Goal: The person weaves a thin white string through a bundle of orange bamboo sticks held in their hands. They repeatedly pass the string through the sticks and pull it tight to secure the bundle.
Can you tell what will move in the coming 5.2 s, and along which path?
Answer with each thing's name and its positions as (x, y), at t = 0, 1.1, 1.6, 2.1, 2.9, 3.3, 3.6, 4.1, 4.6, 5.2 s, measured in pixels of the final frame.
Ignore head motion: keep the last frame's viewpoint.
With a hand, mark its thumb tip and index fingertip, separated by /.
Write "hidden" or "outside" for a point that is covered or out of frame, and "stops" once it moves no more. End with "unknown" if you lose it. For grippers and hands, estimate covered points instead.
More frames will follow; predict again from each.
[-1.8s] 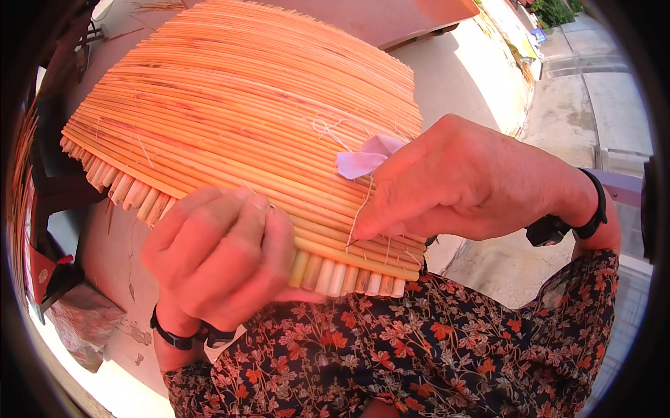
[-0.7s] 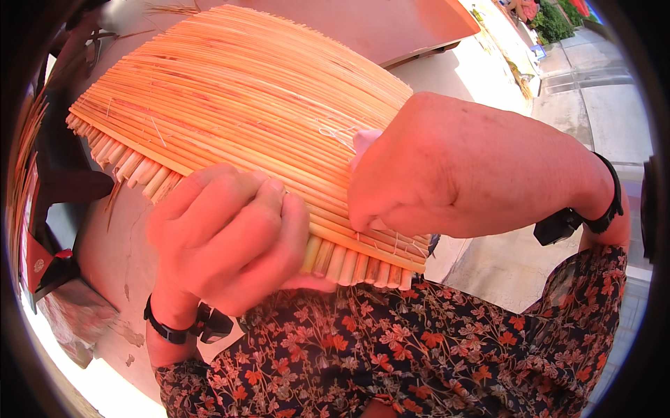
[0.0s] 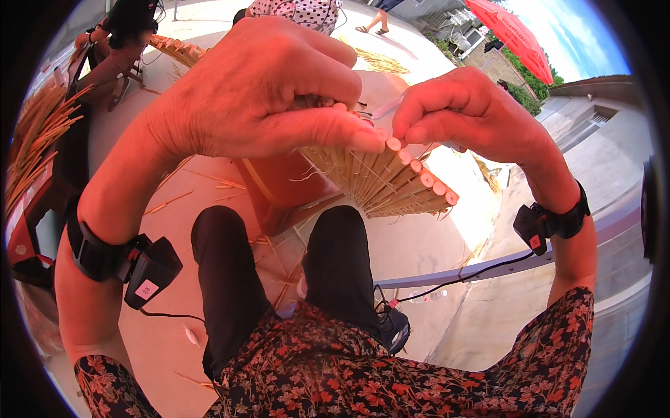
orange bamboo stick mat: (361, 167) (364, 182) (361, 171) (326, 134) (380, 199) (327, 199) (319, 200) (336, 191) (372, 209) (373, 216)
thin white string: hidden hidden hidden hidden (381, 238) (381, 238) (381, 238) (373, 235) (389, 250) (334, 292)
left hand: (349, 153)/(314, 109) (367, 171)/(336, 113) (352, 207)/(320, 126) (337, 280)/(285, 223) (390, 281)/(384, 260) (385, 285)/(380, 259) (387, 286)/(381, 262) (386, 285)/(382, 256) (393, 282)/(376, 255) (387, 287)/(370, 254)
right hand: (412, 135)/(403, 139) (413, 157)/(422, 154) (399, 174)/(387, 163) (360, 310)/(347, 219) (374, 276)/(370, 266) (381, 287)/(388, 268) (377, 288)/(392, 265) (377, 285)/(387, 262) (422, 265)/(416, 266) (374, 294)/(373, 300)

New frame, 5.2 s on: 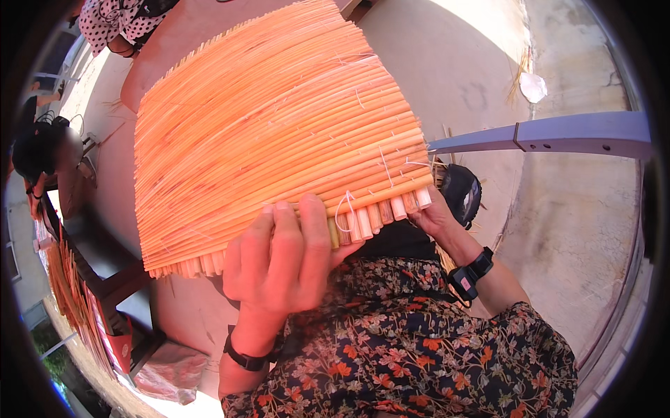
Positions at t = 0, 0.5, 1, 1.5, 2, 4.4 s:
orange bamboo stick mat: (272, 136) (288, 115) outside hidden hidden hidden
thin white string: (344, 211) (396, 221) (183, 245) (125, 87) (165, 82) (88, 80)
metal sewing needle: hidden hidden (50, 95) (95, 20) hidden (107, 35)
left hand: (357, 234)/(301, 198) (344, 213)/(283, 173) unknown
right hand: (413, 175)/(414, 183) (422, 174)/(421, 179) (98, 94)/(123, 94) (131, 21)/(118, 28) outside (171, 34)/(144, 70)

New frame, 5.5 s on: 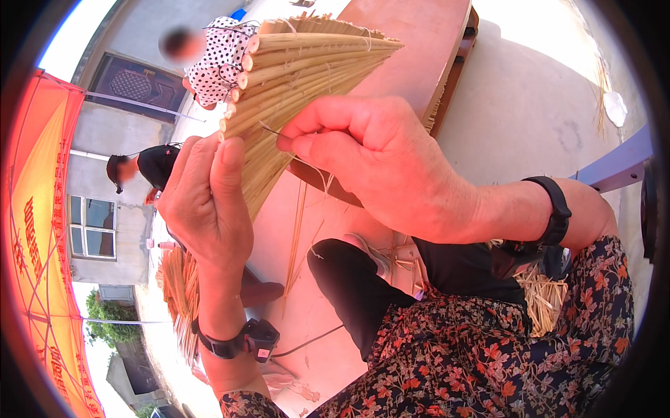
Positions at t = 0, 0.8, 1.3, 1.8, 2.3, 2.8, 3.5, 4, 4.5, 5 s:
orange bamboo stick mat: (293, 84) (301, 86) (314, 85) (311, 81) (314, 82) (316, 79) (383, 201) (383, 217) (382, 212) (366, 224)
thin white string: (319, 176) (310, 181) (326, 181) (333, 177) (335, 184) (330, 179) hidden hidden hidden hidden
left hand: (231, 138)/(229, 136) (237, 145)/(236, 139) (252, 144)/(248, 137) (252, 141)/(247, 136) (254, 141)/(248, 132) (253, 140)/(249, 130) (420, 273)/(381, 246) (416, 303)/(378, 270) (417, 294)/(387, 268) (395, 309)/(357, 273)
right hand: (299, 139)/(294, 147) (301, 143)/(295, 149) (321, 149)/(292, 148) (324, 145)/(295, 143) (325, 147)/(293, 145) (325, 144)/(292, 142) (439, 254)/(427, 260) (450, 309)/(444, 276) (453, 299)/(444, 275) (439, 310)/(423, 288)

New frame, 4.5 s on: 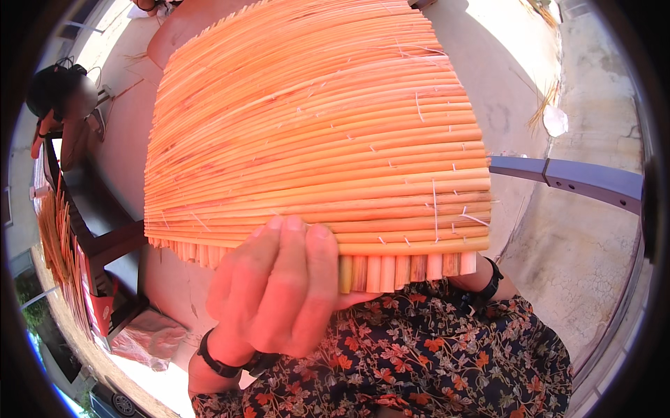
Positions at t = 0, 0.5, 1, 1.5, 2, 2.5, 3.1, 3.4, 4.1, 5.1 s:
orange bamboo stick mat: (314, 136) (292, 153) (252, 175) (264, 170) (227, 177) (346, 387) (204, 382) (206, 409) (213, 101) (371, 177)
thin white string: hidden hidden hidden hidden (296, 316) (275, 375) outside outside (222, 189) hidden
left hand: (366, 278)/(313, 232) (347, 314)/(269, 245) (356, 308)/(276, 264) (331, 289)/(297, 263) (252, 300)/(181, 255) outside (201, 405)/(171, 416) outside (164, 12)/(143, 87) (385, 247)/(381, 204)
right hand: (375, 261)/(368, 231) (362, 277)/(345, 249) (373, 251)/(363, 240) (359, 257)/(355, 231) (293, 284)/(271, 281) (330, 412)/(300, 413) (219, 406)/(213, 408) outside (328, 40)/(240, 100) (416, 231)/(416, 226)

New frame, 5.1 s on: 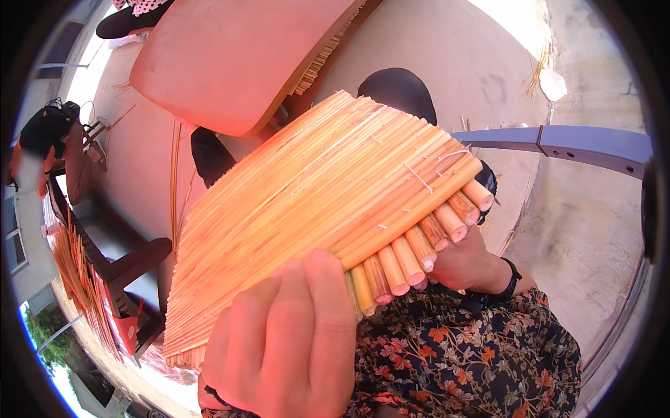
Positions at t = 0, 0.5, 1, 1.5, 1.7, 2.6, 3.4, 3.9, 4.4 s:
orange bamboo stick mat: (314, 214) (321, 226) (319, 226) (313, 225) (314, 223) (317, 252) (261, 296) (266, 297) (248, 280)
thin white string: hidden hidden hidden hidden hidden hidden hidden (252, 345) (221, 296)
metal sewing needle: hidden hidden hidden hidden hidden (365, 278) (282, 299) (209, 310) hidden
left hand: (341, 281)/(318, 249) (326, 301)/(333, 278) (339, 310)/(332, 290) (324, 291)/(332, 279) (325, 291)/(335, 278) (334, 319)/(335, 298) (305, 345)/(301, 330) (303, 345)/(300, 327) (316, 327)/(310, 311)
right hand: (386, 254)/(384, 250) (396, 267)/(391, 248) (400, 288)/(405, 253) (399, 290)/(407, 235) (399, 285)/(396, 229) (397, 257)/(371, 240) (335, 327)/(335, 314) (184, 309)/(217, 313) (41, 238)/(62, 243)

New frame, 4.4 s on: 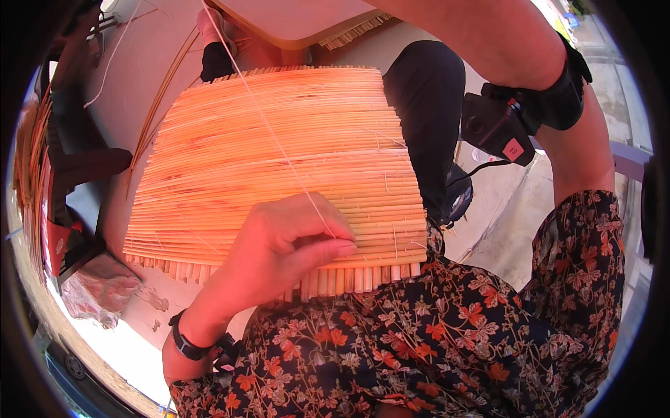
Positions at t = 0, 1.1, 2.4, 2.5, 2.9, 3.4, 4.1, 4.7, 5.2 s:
orange bamboo stick mat: (277, 167) (286, 176) (290, 182) (291, 180) (289, 182) (323, 108) (341, 74) (337, 156) (336, 146)
thin white string: (277, 141) (288, 215) (305, 235) (305, 231) (299, 227) (338, 61) hidden hidden hidden
metal sewing needle: hidden (338, 238) (363, 259) (364, 258) (376, 199) (392, 99) hidden hidden hidden
left hand: (346, 255)/(344, 233) (315, 308)/(300, 271) (303, 262)/(317, 253) (302, 264)/(317, 250) (300, 263)/(316, 253) (296, 122)/(303, 72) (336, 59)/(318, 12) (364, 141)/(321, 96) (439, 164)/(361, 45)

